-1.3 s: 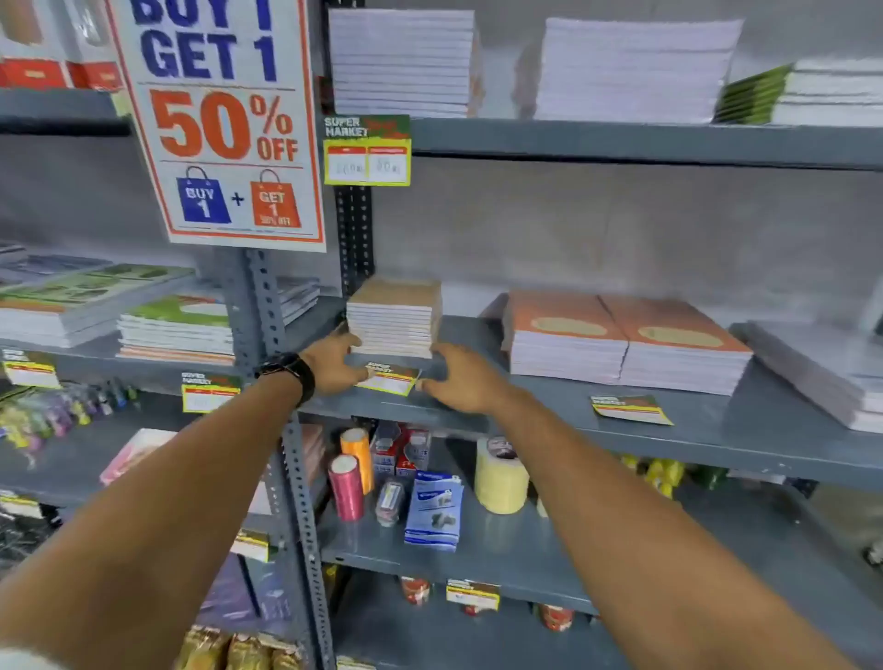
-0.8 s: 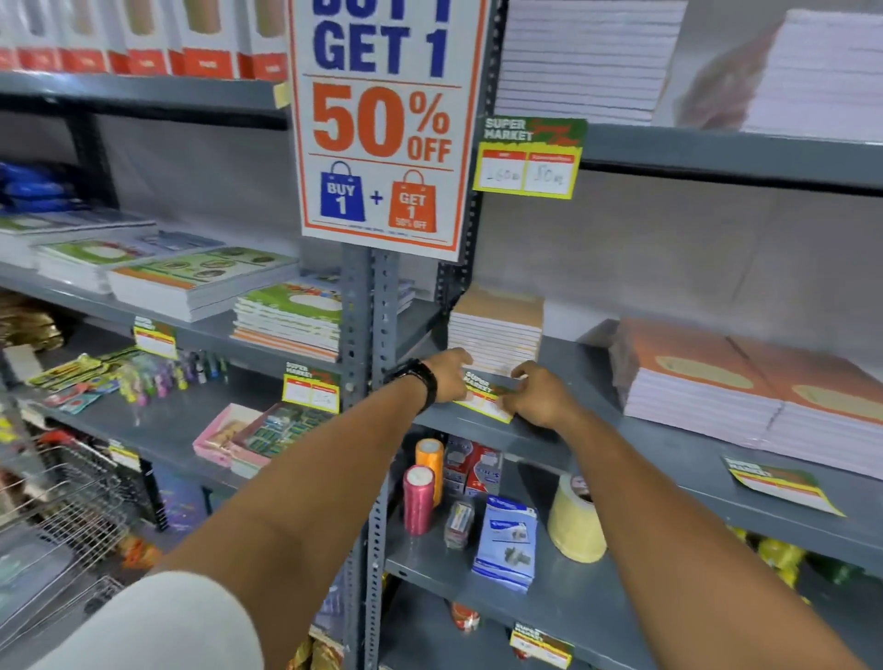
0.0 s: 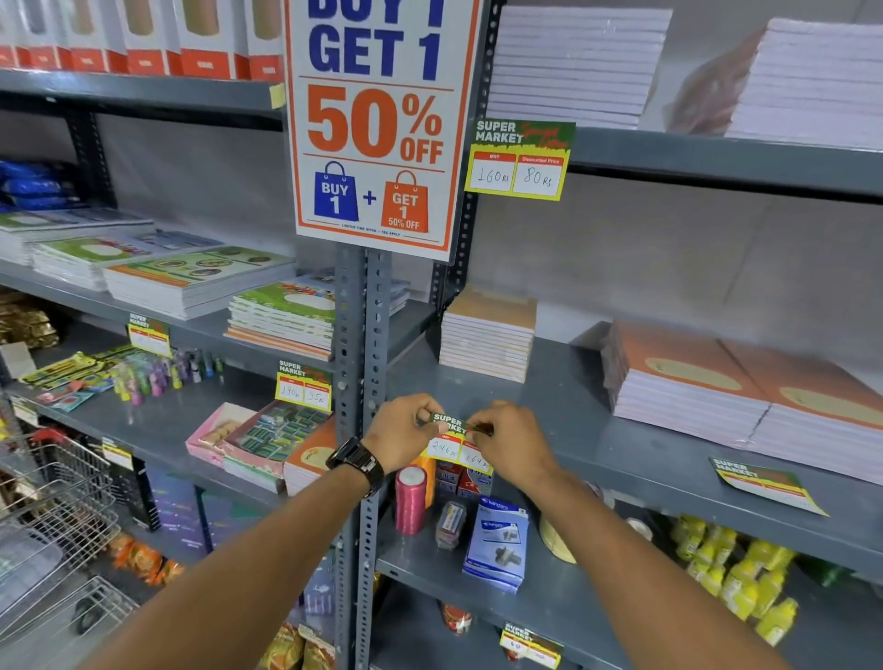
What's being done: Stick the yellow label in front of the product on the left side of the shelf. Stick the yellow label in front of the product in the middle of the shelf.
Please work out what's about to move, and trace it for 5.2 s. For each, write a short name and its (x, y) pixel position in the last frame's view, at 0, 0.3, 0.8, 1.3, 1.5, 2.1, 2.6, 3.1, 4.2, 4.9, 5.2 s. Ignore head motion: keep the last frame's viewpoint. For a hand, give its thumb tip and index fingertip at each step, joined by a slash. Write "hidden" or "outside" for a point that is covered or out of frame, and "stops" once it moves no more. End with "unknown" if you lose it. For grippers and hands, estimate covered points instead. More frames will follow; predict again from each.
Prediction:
yellow price label: (458, 442) (457, 442) (456, 438) (455, 438) (453, 438) (478, 445) stops
yellow price label: (767, 485) (767, 485) (767, 485) (767, 485) (767, 485) (767, 485) (760, 482) (767, 484) (801, 546) (780, 541) (779, 542)
left hand: (445, 426)/(441, 422) (446, 427)/(442, 423) (446, 422)/(442, 417) (441, 422)/(446, 414) (440, 423)/(444, 415) (474, 422)/(475, 399) (724, 470)/(704, 442) (776, 476)/(768, 460) (806, 535)/(807, 520) (771, 532)/(780, 506) (766, 529)/(777, 505)
right hand: (469, 431)/(463, 426) (471, 431)/(471, 427) (477, 426)/(475, 424) (465, 426)/(476, 424) (467, 424)/(476, 423) (542, 449)/(546, 440) (793, 492)/(792, 468) (797, 486)/(786, 471) (824, 543)/(815, 533) (796, 540)/(814, 529) (793, 541)/(812, 532)

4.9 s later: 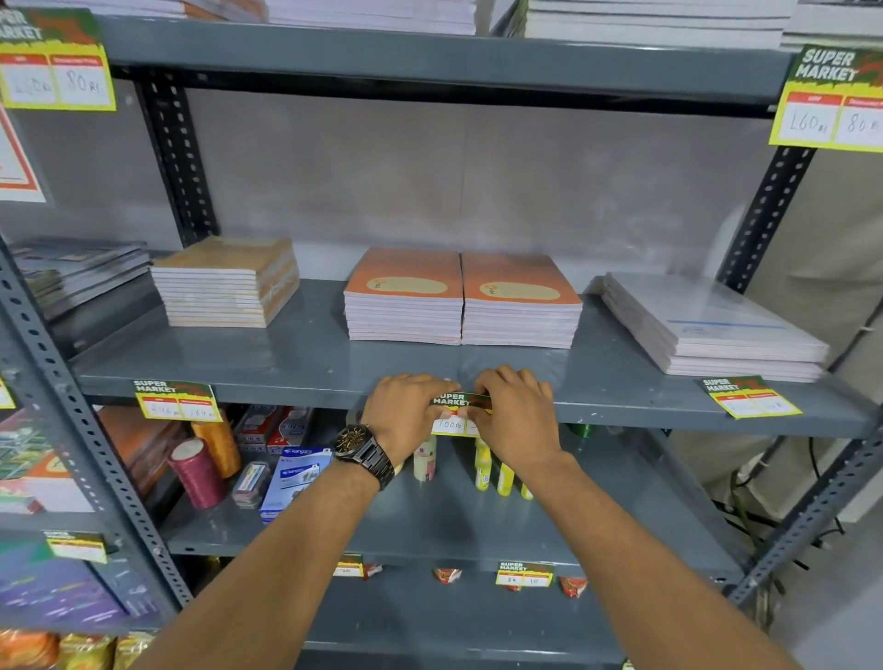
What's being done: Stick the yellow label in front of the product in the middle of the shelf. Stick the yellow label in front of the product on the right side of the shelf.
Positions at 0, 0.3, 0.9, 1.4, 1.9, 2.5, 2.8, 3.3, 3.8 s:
yellow price label: (457, 413) (457, 414) (488, 418) stops
yellow price label: (749, 397) (749, 397) (749, 397) (749, 397) (762, 396) (782, 448) (786, 446) (785, 441) (781, 441)
left hand: (448, 408)/(456, 384) (446, 407)/(456, 384) (497, 402)/(492, 372) (714, 409)/(694, 381) (734, 378)/(744, 367) (776, 427)/(771, 421) (774, 428)/(770, 422) (774, 416)/(764, 414) (774, 414)/(757, 411)
right hand: (466, 408)/(480, 396) (468, 410)/(479, 399) (555, 417)/(560, 392) (779, 383)/(782, 371) (767, 398)/(773, 367) (784, 438)/(794, 429) (787, 435)/(795, 432) (787, 425)/(809, 427) (782, 429)/(797, 415)

